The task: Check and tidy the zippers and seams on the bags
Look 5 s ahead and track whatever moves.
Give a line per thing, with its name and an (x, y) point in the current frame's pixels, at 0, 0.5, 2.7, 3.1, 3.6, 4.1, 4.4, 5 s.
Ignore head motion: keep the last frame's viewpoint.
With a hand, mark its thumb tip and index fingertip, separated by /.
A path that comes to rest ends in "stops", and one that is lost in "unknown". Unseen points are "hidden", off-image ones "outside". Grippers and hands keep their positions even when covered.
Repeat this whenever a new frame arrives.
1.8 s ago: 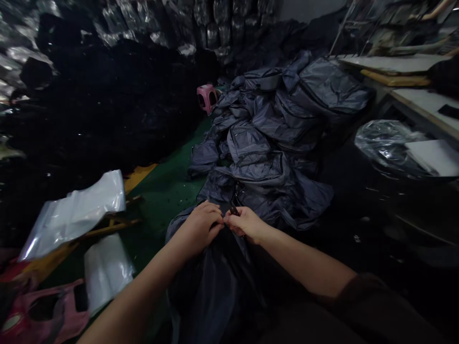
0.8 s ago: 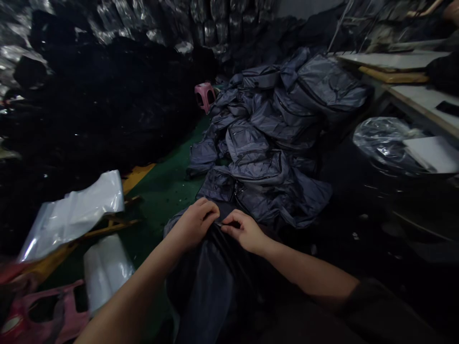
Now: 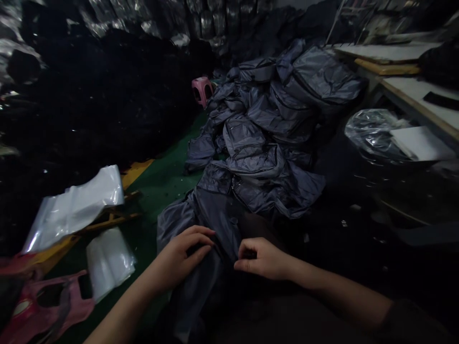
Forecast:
gray backpack: (204, 253) (210, 256) (286, 237) (273, 239) (264, 237) (264, 236) (262, 236) (260, 235)
small black thread snips: (247, 253) (257, 242) hidden (284, 226) (284, 212) (285, 205) (275, 209) (261, 208)
left hand: (207, 246)/(213, 247) (174, 275)/(177, 266) (265, 211)/(262, 209) (266, 218)/(262, 215) (261, 217)/(259, 215) (253, 212)/(247, 205) (251, 213)/(245, 209) (251, 212)/(243, 209)
right hand: (235, 266)/(241, 260) (250, 250)/(246, 237) (333, 295)/(331, 290) (275, 227)/(275, 225) (268, 217)/(275, 220) (269, 206)/(271, 210) (267, 210)/(267, 205) (259, 212)/(261, 209)

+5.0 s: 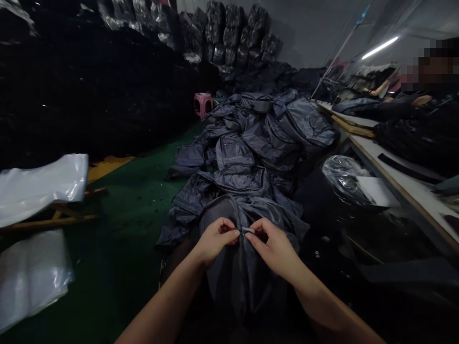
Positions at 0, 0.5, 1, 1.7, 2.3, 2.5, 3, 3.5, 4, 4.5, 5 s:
gray backpack: (247, 260) (245, 259) (247, 258) (248, 261) (249, 258) (250, 258) (249, 258) (248, 256) (248, 256) (247, 251) (240, 248)
small black thread snips: (252, 230) (257, 234) (253, 230) (250, 232) (259, 227) (255, 234) (253, 228) (240, 227) (239, 226) (257, 219) (261, 218)
left hand: (241, 233)/(233, 228) (240, 232)/(236, 229) (240, 233)/(240, 236) (235, 238)/(238, 236) (233, 229)/(236, 229) (236, 231)/(239, 230) (232, 230)/(235, 232) (225, 223)/(226, 225) (226, 222)/(227, 225) (186, 213)/(176, 210) (254, 269)/(255, 267)
right hand: (250, 235)/(251, 232) (252, 234)/(254, 232) (251, 232)/(252, 228) (244, 234)/(242, 230) (250, 232)/(253, 222) (244, 238)/(247, 238) (241, 228)/(245, 231) (241, 232)/(242, 226) (236, 230)/(237, 228) (248, 220)/(251, 214) (254, 217)/(254, 215)

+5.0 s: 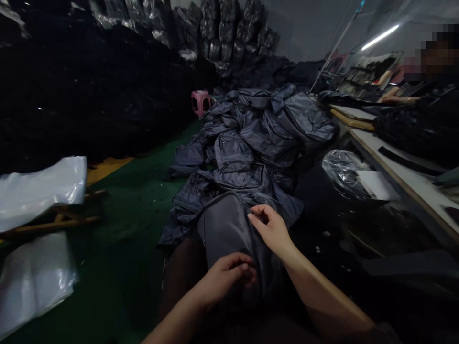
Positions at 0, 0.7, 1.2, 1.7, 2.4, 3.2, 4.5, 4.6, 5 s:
gray backpack: (238, 247) (239, 249) (243, 250) (251, 252) (246, 250) (239, 247) (230, 250) stops
small black thread snips: (260, 216) (286, 212) (283, 214) (281, 218) (274, 230) (277, 232) hidden hidden (267, 246)
left hand: (253, 267)/(254, 265) (285, 288)/(288, 276) (277, 250)/(276, 245) (269, 215)/(265, 218) (258, 209)/(255, 216) (277, 272)/(271, 267) (262, 272)/(258, 275) (260, 269)/(256, 273) (242, 253)/(242, 253)
right hand: (252, 215)/(253, 212) (277, 218)/(278, 215) (274, 223)/(275, 215) (273, 227)/(274, 219) (264, 233)/(272, 234) (267, 232)/(271, 237) (273, 279)/(270, 278) (272, 269)/(272, 268) (259, 250)/(263, 251)

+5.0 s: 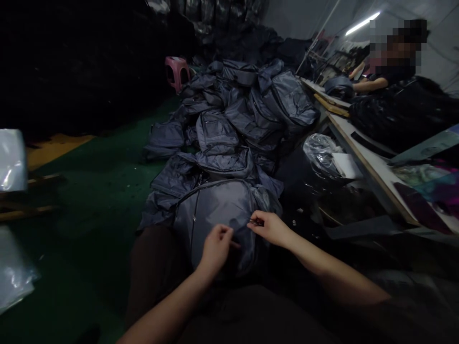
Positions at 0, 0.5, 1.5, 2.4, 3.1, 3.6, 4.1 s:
small black thread snips: (256, 222) (262, 223) (260, 241) (263, 232) (264, 238) (264, 235) (263, 231)
left hand: (232, 230)/(231, 231) (257, 263)/(256, 251) (249, 251)/(248, 249) (232, 248)/(230, 238) (249, 262)/(248, 263) (244, 252)/(243, 254) (224, 247)/(229, 241)
right hand: (248, 226)/(252, 227) (254, 226)/(256, 228) (263, 246)/(256, 240) (261, 250)/(256, 240) (263, 254)/(257, 243) (261, 251)/(257, 243) (257, 244)/(255, 239)

